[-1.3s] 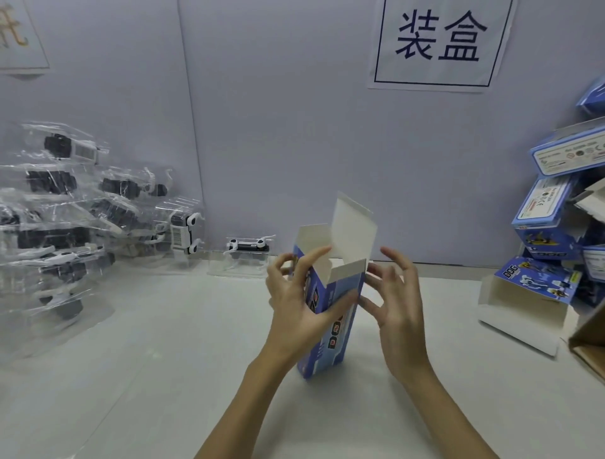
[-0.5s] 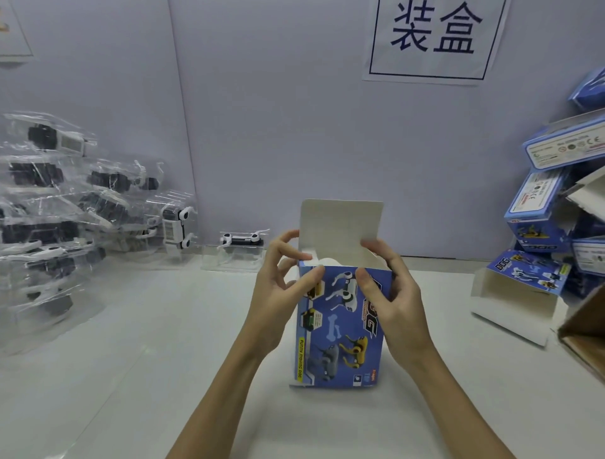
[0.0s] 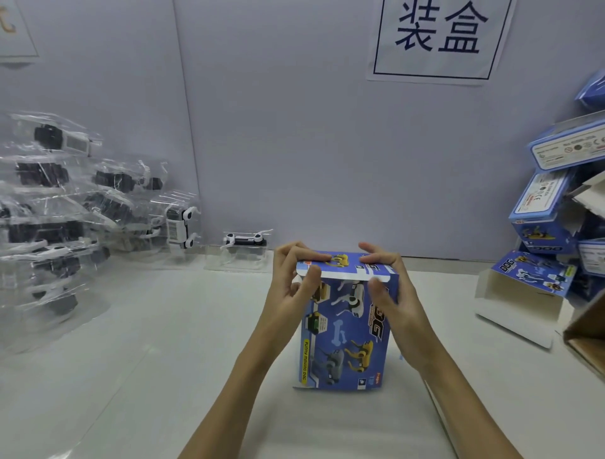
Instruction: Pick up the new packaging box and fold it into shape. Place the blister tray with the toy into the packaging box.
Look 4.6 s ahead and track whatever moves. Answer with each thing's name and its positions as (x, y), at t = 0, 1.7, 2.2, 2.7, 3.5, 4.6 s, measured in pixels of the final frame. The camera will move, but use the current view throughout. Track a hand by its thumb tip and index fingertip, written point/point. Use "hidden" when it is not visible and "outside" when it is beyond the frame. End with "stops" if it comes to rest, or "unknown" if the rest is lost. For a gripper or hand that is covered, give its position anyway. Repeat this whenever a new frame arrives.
blue DOG toy packaging box: (344, 326) hidden hidden (291, 276) (288, 250) (273, 244)
clear blister tray with toy robot dog: hidden outside (17, 329) (237, 178) (337, 192) (331, 292)
right hand: (372, 276)/(362, 261) outside/(13, 260) (41, 326)/(56, 313) (272, 195)/(280, 191) (352, 219)/(360, 215) (331, 279)/(347, 246)

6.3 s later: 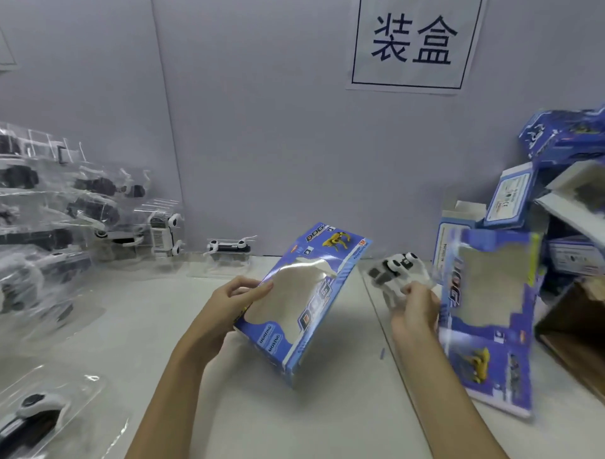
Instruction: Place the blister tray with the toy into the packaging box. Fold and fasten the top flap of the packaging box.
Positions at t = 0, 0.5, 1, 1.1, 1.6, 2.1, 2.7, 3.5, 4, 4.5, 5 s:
blue DOG toy packaging box: (298, 301) (301, 329) (304, 360) (297, 360) (296, 356) (294, 351) (295, 341) (300, 346) (302, 360) (280, 297) (283, 297)
clear blister tray with toy robot dog: (397, 273) hidden hidden hidden hidden hidden (299, 293) (301, 318) (302, 338) (264, 283) (287, 292)

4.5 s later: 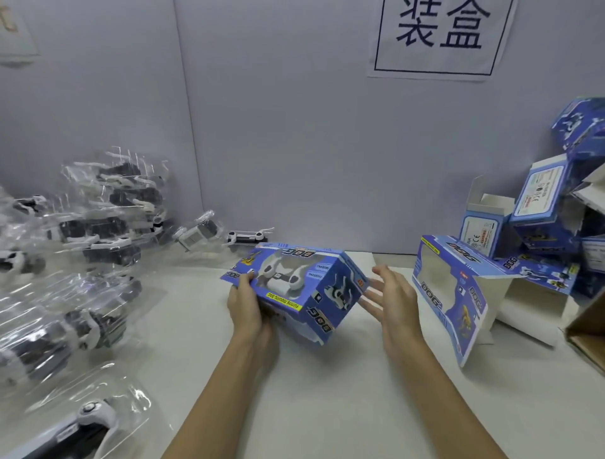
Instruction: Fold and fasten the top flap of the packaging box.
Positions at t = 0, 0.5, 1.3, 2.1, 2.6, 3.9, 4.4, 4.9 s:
blue DOG toy packaging box: (298, 289) (302, 288) (294, 277) (291, 278) (322, 283) (313, 300) (321, 310) (342, 306)
clear blister tray with toy robot dog: (282, 274) (305, 284) (298, 278) (283, 291) hidden hidden hidden hidden
left hand: (260, 276)/(263, 274) (279, 262)/(260, 257) (257, 250)/(252, 252) (226, 260)/(263, 249) (255, 254)/(257, 268) (364, 325)/(346, 295) (300, 283)/(266, 296) (320, 254)/(310, 239)
right hand: (377, 265)/(366, 271) (341, 280)/(338, 291) (345, 276)/(346, 269) (352, 263)/(348, 268) (375, 272)/(367, 271) (351, 275)/(364, 267) (360, 289)/(355, 280) (357, 255)/(370, 223)

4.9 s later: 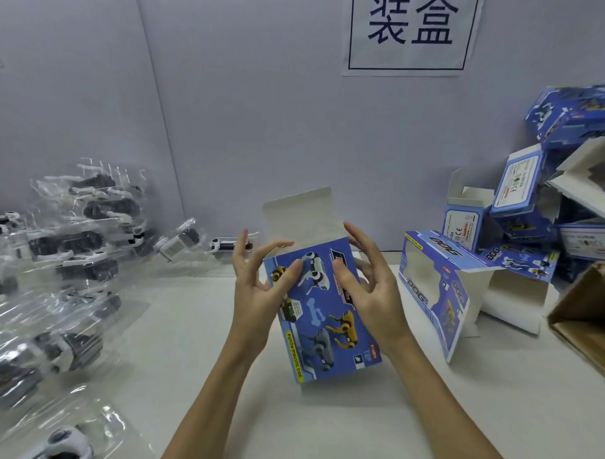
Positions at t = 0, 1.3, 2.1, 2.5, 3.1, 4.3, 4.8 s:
blue DOG toy packaging box: (323, 310) (312, 313) (286, 275) (288, 290) (282, 289) (280, 282) (275, 282)
left hand: (298, 259)/(288, 244) (284, 261)/(285, 256) (337, 297)/(270, 227) (342, 310)/(296, 237) (338, 301)/(299, 238) (332, 298)/(303, 250) (329, 296)/(296, 249)
right hand: (336, 258)/(348, 225) (336, 262)/(328, 248) (336, 254)/(330, 231) (326, 268)/(322, 230) (316, 269)/(308, 234) (317, 278)/(313, 243) (312, 280)/(308, 242)

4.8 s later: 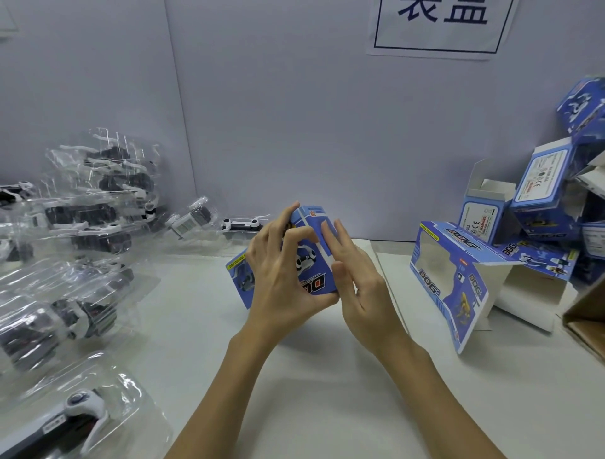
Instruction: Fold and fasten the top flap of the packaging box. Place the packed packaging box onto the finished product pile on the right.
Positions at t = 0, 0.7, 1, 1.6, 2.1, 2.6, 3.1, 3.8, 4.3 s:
blue DOG toy packaging box: (291, 263) (295, 270) (292, 267) (339, 271) (342, 259) (327, 256) (325, 264) outside hidden
clear blister tray with toy robot dog: hidden hidden hidden hidden (342, 256) (329, 251) (333, 257) outside hidden
blue DOG toy packaging box: (459, 279) (459, 279) (459, 279) (459, 279) (459, 279) (459, 279) (459, 279) (459, 279) (415, 259)
left hand: (346, 279)/(316, 231) (346, 276)/(316, 214) (342, 280)/(313, 215) (313, 258)/(295, 236) (291, 232)/(303, 237) (292, 253)/(297, 249) (291, 252)/(287, 247) (278, 245)/(312, 262) (338, 291)/(331, 253)
right hand: (331, 263)/(328, 224) (328, 263)/(334, 225) (323, 266)/(332, 224) (405, 239)/(371, 244) (376, 248)/(369, 268) (368, 249)/(356, 250) (375, 259)/(377, 257) (537, 223)/(582, 232) (438, 254)/(445, 244)

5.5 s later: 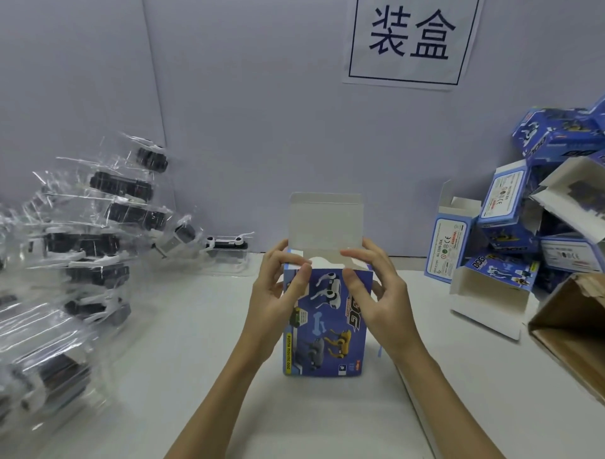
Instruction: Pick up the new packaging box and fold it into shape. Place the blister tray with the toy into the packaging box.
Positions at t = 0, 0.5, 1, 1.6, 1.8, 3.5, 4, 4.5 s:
blue DOG toy packaging box: (326, 320) (327, 321) (329, 318) (328, 321) (337, 326) hidden hidden (278, 282)
clear blister tray with toy robot dog: (52, 371) (52, 371) (52, 371) (52, 371) (52, 371) (52, 371) (95, 340) (303, 243)
left hand: (308, 261)/(306, 263) (312, 263)/(284, 230) (304, 263)/(305, 253) (317, 280)/(297, 254) (328, 288)/(320, 256) unknown
right hand: (347, 271)/(345, 254) (353, 271)/(365, 230) (356, 265)/(349, 252) (355, 272)/(369, 261) (355, 265)/(361, 248) outside/(64, 293) (113, 352)/(138, 284) (309, 274)/(338, 222)

